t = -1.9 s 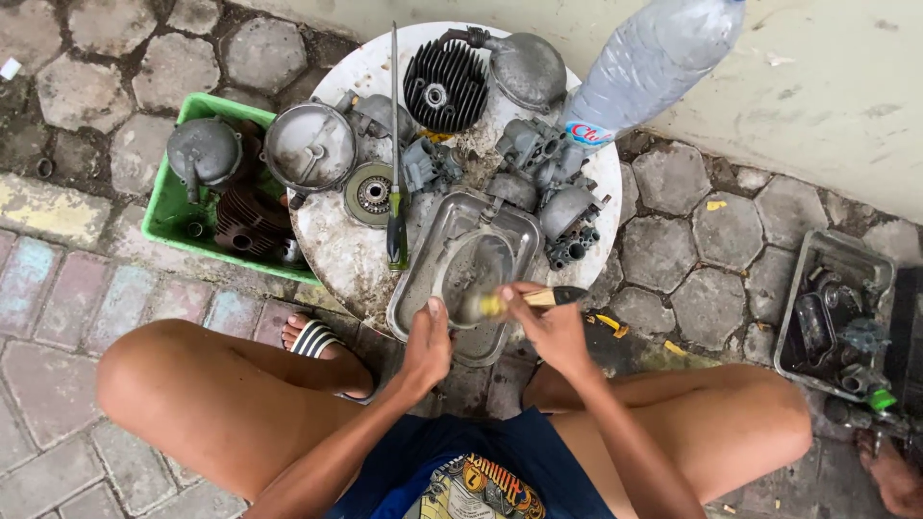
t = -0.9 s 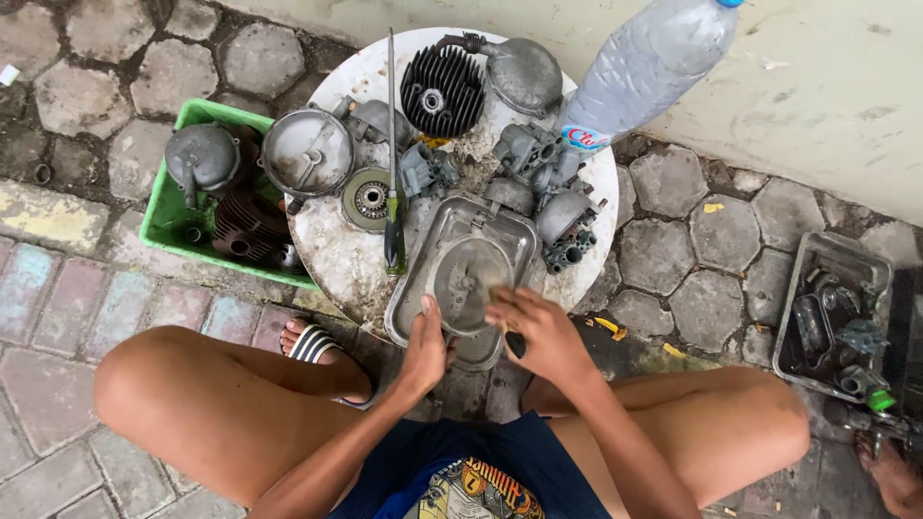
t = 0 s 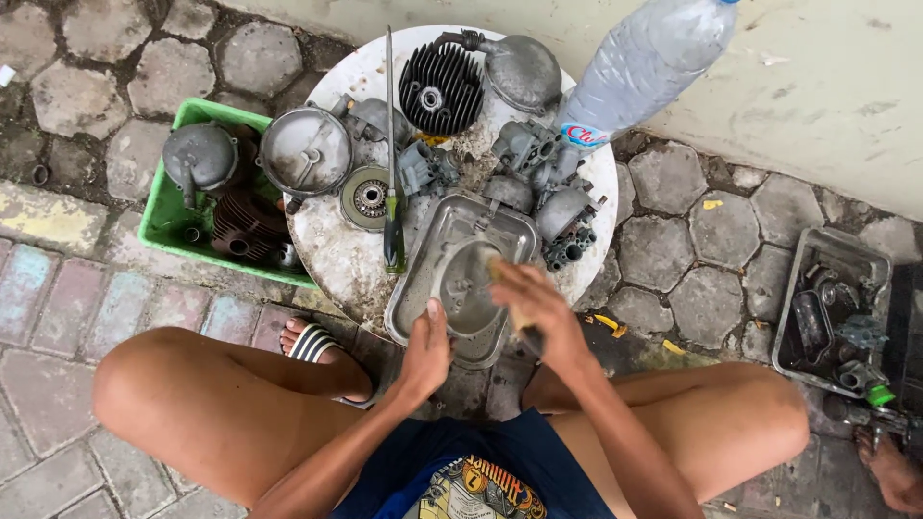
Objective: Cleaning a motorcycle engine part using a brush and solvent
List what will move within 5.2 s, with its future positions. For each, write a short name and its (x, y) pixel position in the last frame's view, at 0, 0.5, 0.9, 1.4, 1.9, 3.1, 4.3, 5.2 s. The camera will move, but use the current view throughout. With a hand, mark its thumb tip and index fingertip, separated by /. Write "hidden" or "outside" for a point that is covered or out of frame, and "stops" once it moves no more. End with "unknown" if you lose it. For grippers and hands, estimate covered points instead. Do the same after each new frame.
round gray metal engine cover: (470, 287) (473, 285) (480, 299) (487, 310) (495, 317) (485, 303) (476, 290) (470, 285)
wooden paintbrush with black tip: (513, 303) (529, 300) (536, 302) (518, 303) (515, 303) (508, 312) (506, 316) (519, 303)
left hand: (429, 305)/(461, 328) (425, 296)/(456, 316) (429, 292)/(485, 323) (444, 300)/(492, 349) (450, 302)/(492, 343) (441, 297)/(475, 326) (439, 295)/(449, 318) (430, 296)/(452, 315)
right hand: (509, 309)/(491, 290) (501, 296)/(492, 296) (519, 290)/(510, 288) (505, 305)/(497, 293) (493, 302)/(479, 292) (483, 313)/(475, 305) (486, 315)/(478, 309) (502, 308)/(491, 301)

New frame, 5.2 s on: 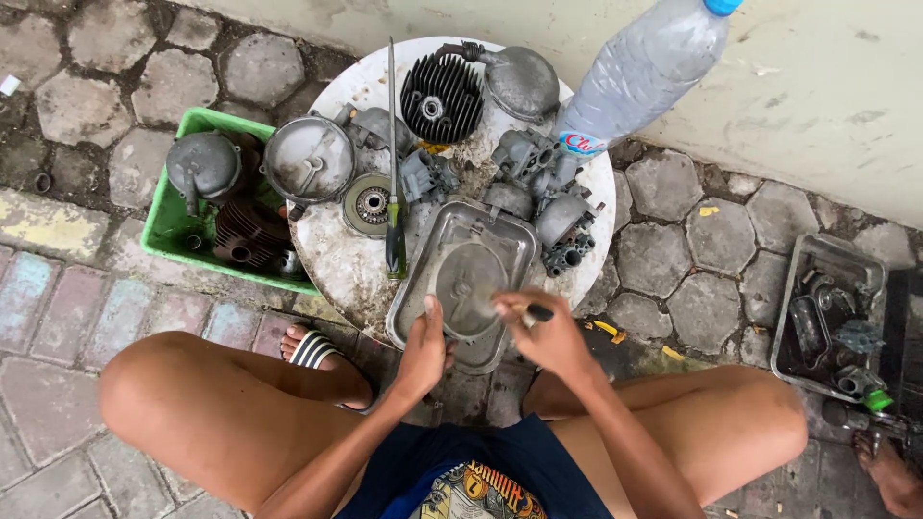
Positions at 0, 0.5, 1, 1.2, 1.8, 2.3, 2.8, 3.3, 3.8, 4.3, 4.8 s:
wooden paintbrush with black tip: (519, 307) (507, 309) (527, 292) (508, 310) (533, 285) (520, 308) (526, 302) (513, 303) (511, 316) (513, 309) (520, 295)
left hand: (431, 301)/(452, 320) (444, 310)/(462, 345) (433, 310)/(440, 310) (439, 314)/(446, 314) (430, 311)/(434, 310) (430, 305)/(439, 305) (438, 311)/(445, 317) (435, 310)/(440, 313) (433, 308)/(436, 304) (431, 308)/(446, 310) (433, 309)/(447, 310)
right hand: (502, 312)/(491, 306) (500, 315)/(478, 304) (504, 295)/(496, 294) (504, 311)/(482, 309) (507, 287)/(501, 285) (495, 307)/(487, 304) (505, 292)/(494, 292) (498, 300)/(489, 299) (493, 312)/(483, 313) (497, 308)/(488, 307) (499, 294)/(491, 288)

